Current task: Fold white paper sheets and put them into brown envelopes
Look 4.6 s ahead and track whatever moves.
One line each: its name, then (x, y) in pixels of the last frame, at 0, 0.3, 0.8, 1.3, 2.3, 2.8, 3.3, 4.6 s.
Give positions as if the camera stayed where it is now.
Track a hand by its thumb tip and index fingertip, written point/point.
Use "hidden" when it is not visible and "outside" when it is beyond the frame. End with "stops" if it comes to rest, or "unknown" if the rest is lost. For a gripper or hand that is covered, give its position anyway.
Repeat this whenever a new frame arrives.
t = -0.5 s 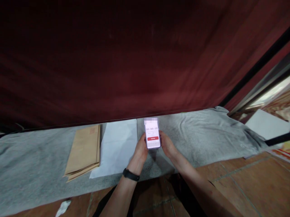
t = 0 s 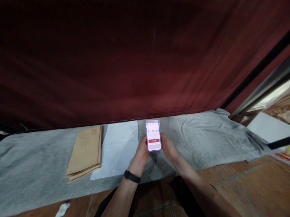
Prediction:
purple-cased smartphone: (154, 136) (154, 137) (160, 135) (166, 134) (192, 130) (199, 133) (205, 136) (206, 136)
white paper sheet: (118, 148) (118, 148) (118, 148) (118, 148) (118, 148) (118, 148) (118, 148) (132, 140)
left hand: (149, 135)/(153, 135) (150, 135)/(154, 135) (153, 133)/(158, 135) (153, 137)/(153, 136) (133, 141)/(127, 135) (136, 147)/(128, 139) (138, 149)/(130, 141) (115, 136)/(112, 132)
right hand: (159, 135)/(155, 136) (160, 134)/(156, 137) (165, 132)/(161, 135) (172, 130)/(168, 133) (197, 128)/(194, 130) unknown

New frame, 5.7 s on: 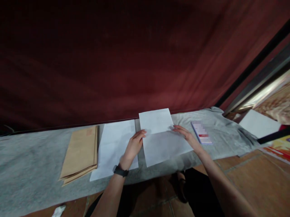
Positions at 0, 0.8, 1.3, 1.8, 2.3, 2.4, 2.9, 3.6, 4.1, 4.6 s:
white paper sheet: (161, 135) (159, 142) (158, 144) (160, 142) (158, 144) (158, 145) (159, 144) (160, 142) (161, 142) (158, 135)
left hand: (141, 139)/(147, 138) (168, 147)/(170, 140) (148, 129)/(144, 123) (165, 173)/(166, 158) (170, 167)/(166, 154) (171, 168)/(166, 154) (159, 171)/(160, 160) (156, 161)/(154, 148) (148, 157)/(148, 155) (145, 138)/(144, 144)
right hand: (176, 139)/(173, 132) (173, 160)/(166, 148) (177, 154)/(167, 146) (180, 156)/(169, 150) (181, 158)/(172, 153) (181, 157)/(172, 153) (179, 159)/(171, 156) (177, 158)/(171, 156) (178, 149)/(181, 154) (170, 134)/(171, 137)

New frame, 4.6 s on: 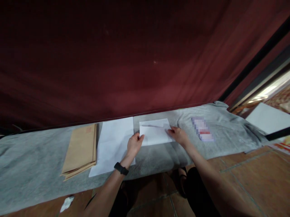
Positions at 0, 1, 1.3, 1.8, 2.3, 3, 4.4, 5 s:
white paper sheet: (155, 132) (156, 130) (156, 131) (156, 131) (157, 131) (156, 131) (159, 142) (161, 142)
left hand: (143, 136)/(141, 141) (141, 130)/(140, 132) (142, 131)/(140, 132) (142, 130)/(139, 131) (142, 129)/(139, 130) (142, 134)/(137, 127) (160, 143)/(154, 133) (157, 144)/(149, 135)
right hand: (169, 131)/(171, 134) (168, 125)/(170, 127) (169, 126)/(171, 129) (169, 125)/(172, 125) (154, 131)/(155, 124) (155, 132)/(156, 124) (160, 140)/(158, 131) (174, 135)/(177, 129)

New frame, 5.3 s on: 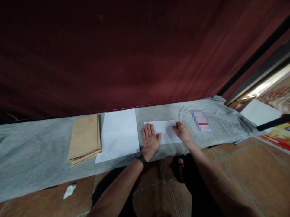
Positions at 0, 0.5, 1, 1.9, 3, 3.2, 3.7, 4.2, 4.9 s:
left hand: (159, 134)/(151, 125) (160, 134)/(153, 126) (160, 135)/(159, 125) (155, 134)/(152, 125) (157, 135)/(154, 126) (151, 132)/(147, 124) (166, 143)/(163, 132) (163, 141)/(162, 132) (154, 131)/(152, 123)
right hand: (174, 127)/(175, 126) (171, 124)/(170, 124) (161, 126)/(158, 121) (168, 129)/(169, 121) (164, 129)/(164, 122) (166, 129)/(167, 121) (172, 124)/(173, 120) (174, 125)/(173, 121) (159, 130)/(159, 122)

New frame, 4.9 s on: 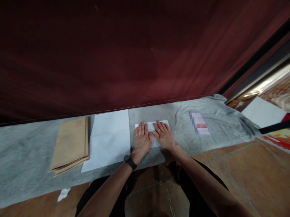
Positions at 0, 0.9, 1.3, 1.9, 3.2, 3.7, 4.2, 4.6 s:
white paper sheet: (153, 134) (154, 134) (153, 133) (153, 134) (158, 118) (153, 136) stops
left hand: (149, 134)/(146, 125) (146, 135)/(145, 125) (146, 134)/(144, 124) (154, 138)/(151, 128) (138, 120)/(144, 120) (148, 137)/(147, 128) (145, 137)/(144, 131) (144, 134)/(141, 131)
right hand: (154, 133)/(154, 124) (154, 135)/(153, 126) (154, 134)/(153, 126) (160, 132)/(159, 124) (160, 136)/(156, 133) (152, 138)/(149, 131) (159, 127)/(159, 119) (154, 136)/(154, 126)

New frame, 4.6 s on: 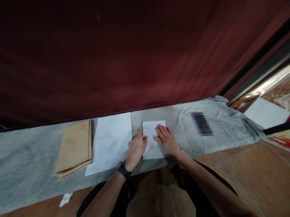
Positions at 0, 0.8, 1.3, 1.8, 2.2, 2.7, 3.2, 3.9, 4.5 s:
white paper sheet: (155, 140) (156, 139) (156, 140) (156, 139) (157, 130) (157, 133) (157, 138) (162, 146) (162, 144)
left hand: (146, 137)/(143, 133) (151, 134)/(145, 125) (163, 152)/(163, 142) (163, 154)/(161, 142) (151, 138)/(143, 125) (134, 132)/(137, 125) (157, 141)/(160, 136) (157, 171)/(165, 155) (149, 160)/(160, 151)
right hand: (156, 138)/(156, 129) (165, 134)/(165, 125) (159, 139)/(158, 131) (166, 128)/(165, 123) (166, 120)/(166, 121) (167, 132)/(167, 134) (167, 151)/(157, 146) (174, 154)/(168, 154) (174, 153)/(168, 150)

